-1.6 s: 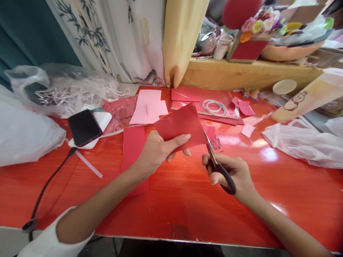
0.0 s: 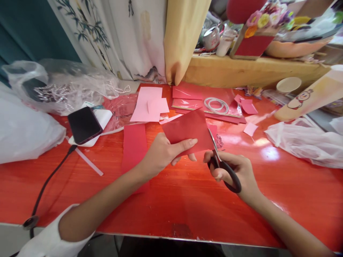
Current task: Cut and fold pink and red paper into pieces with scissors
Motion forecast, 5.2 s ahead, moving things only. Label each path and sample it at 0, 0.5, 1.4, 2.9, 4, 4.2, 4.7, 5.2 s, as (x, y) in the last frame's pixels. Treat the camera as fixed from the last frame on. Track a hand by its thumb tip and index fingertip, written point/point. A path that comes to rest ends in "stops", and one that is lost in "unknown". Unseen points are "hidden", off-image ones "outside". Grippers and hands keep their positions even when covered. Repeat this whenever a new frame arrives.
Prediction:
black-handled scissors: (219, 162) (219, 162) (221, 162) (222, 161) (224, 160) stops
red paper square: (189, 131) (189, 132) (193, 136) (195, 140) (198, 143) (198, 143) (198, 145) (200, 147)
left hand: (200, 140)/(193, 158) (201, 141)/(193, 158) (203, 145)/(197, 158) (204, 149)/(200, 159) (207, 151)/(204, 159) (207, 152)/(204, 160) (208, 153)/(204, 161) (209, 155)/(206, 161)
right hand: (209, 170)/(207, 166) (209, 169)/(207, 165) (208, 168)/(208, 166) (209, 167)/(215, 172) (209, 167)/(211, 167) (210, 166)/(214, 168) (208, 165)/(220, 171) (209, 164)/(220, 171)

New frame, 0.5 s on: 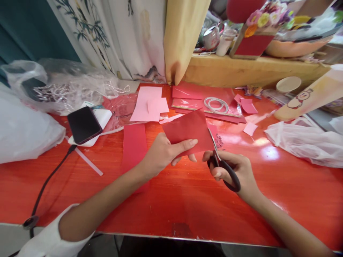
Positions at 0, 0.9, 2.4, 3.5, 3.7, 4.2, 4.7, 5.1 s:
black-handled scissors: (219, 161) (221, 162) (222, 161) (224, 160) stops
red paper square: (189, 132) (192, 136) (195, 140) (197, 143) (198, 142) (198, 145) (199, 146) (201, 149)
left hand: (200, 140)/(193, 157) (203, 145)/(197, 157) (204, 148)/(200, 158) (207, 151)/(203, 159) (207, 151)/(204, 159) (208, 153)/(204, 161) (208, 155)/(206, 160) (209, 158)/(209, 162)
right hand: (208, 168)/(207, 165) (208, 167)/(207, 166) (209, 166)/(215, 172) (209, 166)/(211, 167) (209, 166)/(213, 168) (208, 165)/(219, 171) (209, 163)/(220, 171) (211, 162)/(218, 168)

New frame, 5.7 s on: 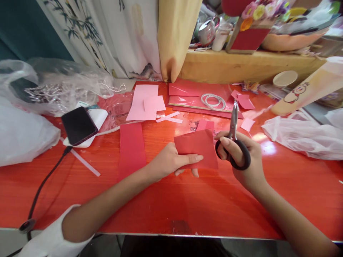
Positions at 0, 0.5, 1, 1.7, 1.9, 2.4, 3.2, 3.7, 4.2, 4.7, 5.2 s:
black-handled scissors: (233, 140) (242, 138) (241, 138) (240, 141) (241, 139) (219, 150) (212, 157) (214, 155) (207, 164) stops
red paper square: (198, 149) (200, 158) (201, 158) (200, 158) (197, 150) (190, 142) (186, 160) (179, 128) (178, 130) (181, 134) (181, 134)
left hand: (205, 157)/(203, 161) (206, 168)/(202, 175) (206, 168)/(200, 176) (207, 167)/(202, 174) (205, 158)/(201, 163) (200, 149)/(197, 154) (190, 168)/(174, 169) (185, 130)/(171, 145) (184, 133)/(178, 147) (186, 137)/(176, 154) (186, 138)/(177, 154)
right hand: (221, 139)/(218, 142) (215, 144)/(222, 137) (217, 141)/(223, 136) (215, 144)/(220, 134) (223, 136)/(219, 131) (203, 152)/(209, 158) (199, 162)/(201, 164) (201, 159)/(196, 155) (196, 169)/(190, 164) (196, 166)/(192, 165) (196, 166)/(194, 169)

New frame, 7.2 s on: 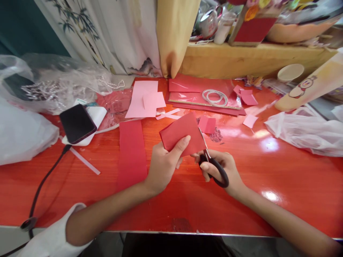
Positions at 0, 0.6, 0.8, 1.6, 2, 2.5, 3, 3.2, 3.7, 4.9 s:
black-handled scissors: (210, 158) (211, 158) (212, 158) (212, 158) (212, 158) (216, 161) (216, 155) (217, 156) (220, 155) (221, 135)
red paper square: (183, 135) (185, 136) (187, 138) (188, 140) (188, 140) (191, 143) (188, 141) (190, 142) (194, 148) (188, 140)
left hand: (189, 138)/(186, 150) (190, 139)/(190, 151) (192, 140)/(189, 152) (194, 143)/(188, 157) (194, 143)/(190, 158) (196, 147)/(193, 162) (195, 142)/(196, 154) (197, 143)/(197, 155) (202, 150)/(204, 161) (193, 142)/(194, 148)
right hand: (198, 161)/(199, 169) (197, 164)/(203, 170) (200, 163)/(203, 170) (200, 160)/(199, 167) (201, 161)/(200, 167) (201, 160)/(203, 169) (208, 160)/(203, 166) (209, 161)/(199, 165) (212, 157)/(206, 165) (209, 137)/(210, 135)

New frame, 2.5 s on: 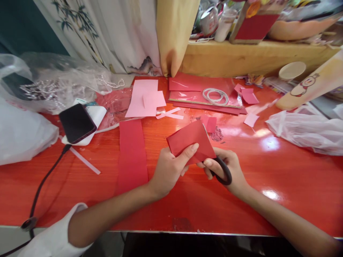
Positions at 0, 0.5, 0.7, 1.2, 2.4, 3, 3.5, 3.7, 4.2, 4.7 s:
black-handled scissors: (218, 161) (217, 154) (219, 156) (222, 154) (222, 134) (198, 149) stops
red paper square: (191, 142) (189, 140) (190, 141) (195, 148) (188, 139) (188, 142) (193, 142) (194, 143) (195, 152) (187, 163)
red paper square: hidden hidden hidden hidden hidden hidden hidden hidden (183, 126) (191, 136)
left hand: (197, 146)/(194, 162) (196, 141)/(197, 154) (198, 142)/(198, 155) (203, 149)/(205, 161) (194, 141)/(195, 148) (193, 143)/(193, 152) (187, 136)/(179, 146) (188, 137)/(178, 147) (172, 127)/(170, 139) (180, 131)/(179, 138)
right hand: (202, 160)/(204, 168) (209, 159)/(204, 165) (210, 160)/(200, 165) (213, 157)/(207, 164) (210, 136)/(210, 134) (204, 142)/(202, 149) (202, 142)/(208, 150) (200, 143)/(211, 153) (202, 148)/(214, 158) (204, 140)/(204, 146)

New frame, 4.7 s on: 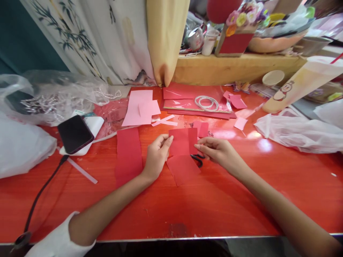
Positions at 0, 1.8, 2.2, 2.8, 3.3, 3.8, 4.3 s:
red paper square: (183, 141) (227, 100) (225, 100) (185, 108) (166, 123) (168, 121) hidden
small stack of red paper pieces: (237, 101) (237, 101) (234, 102) (194, 114) (158, 133) (161, 135) (161, 132)
left hand: (173, 138)/(173, 144) (171, 135)/(174, 141) (172, 136)/(175, 141) (168, 128)/(169, 127) (156, 125)/(159, 124) (156, 127)/(160, 123) (166, 133)/(162, 121)
right hand: (196, 145)/(197, 150) (226, 102)/(232, 94) (233, 94)/(233, 98) (198, 112)/(198, 109) (172, 133)/(175, 123) (172, 133)/(175, 124) (173, 136)/(173, 113)

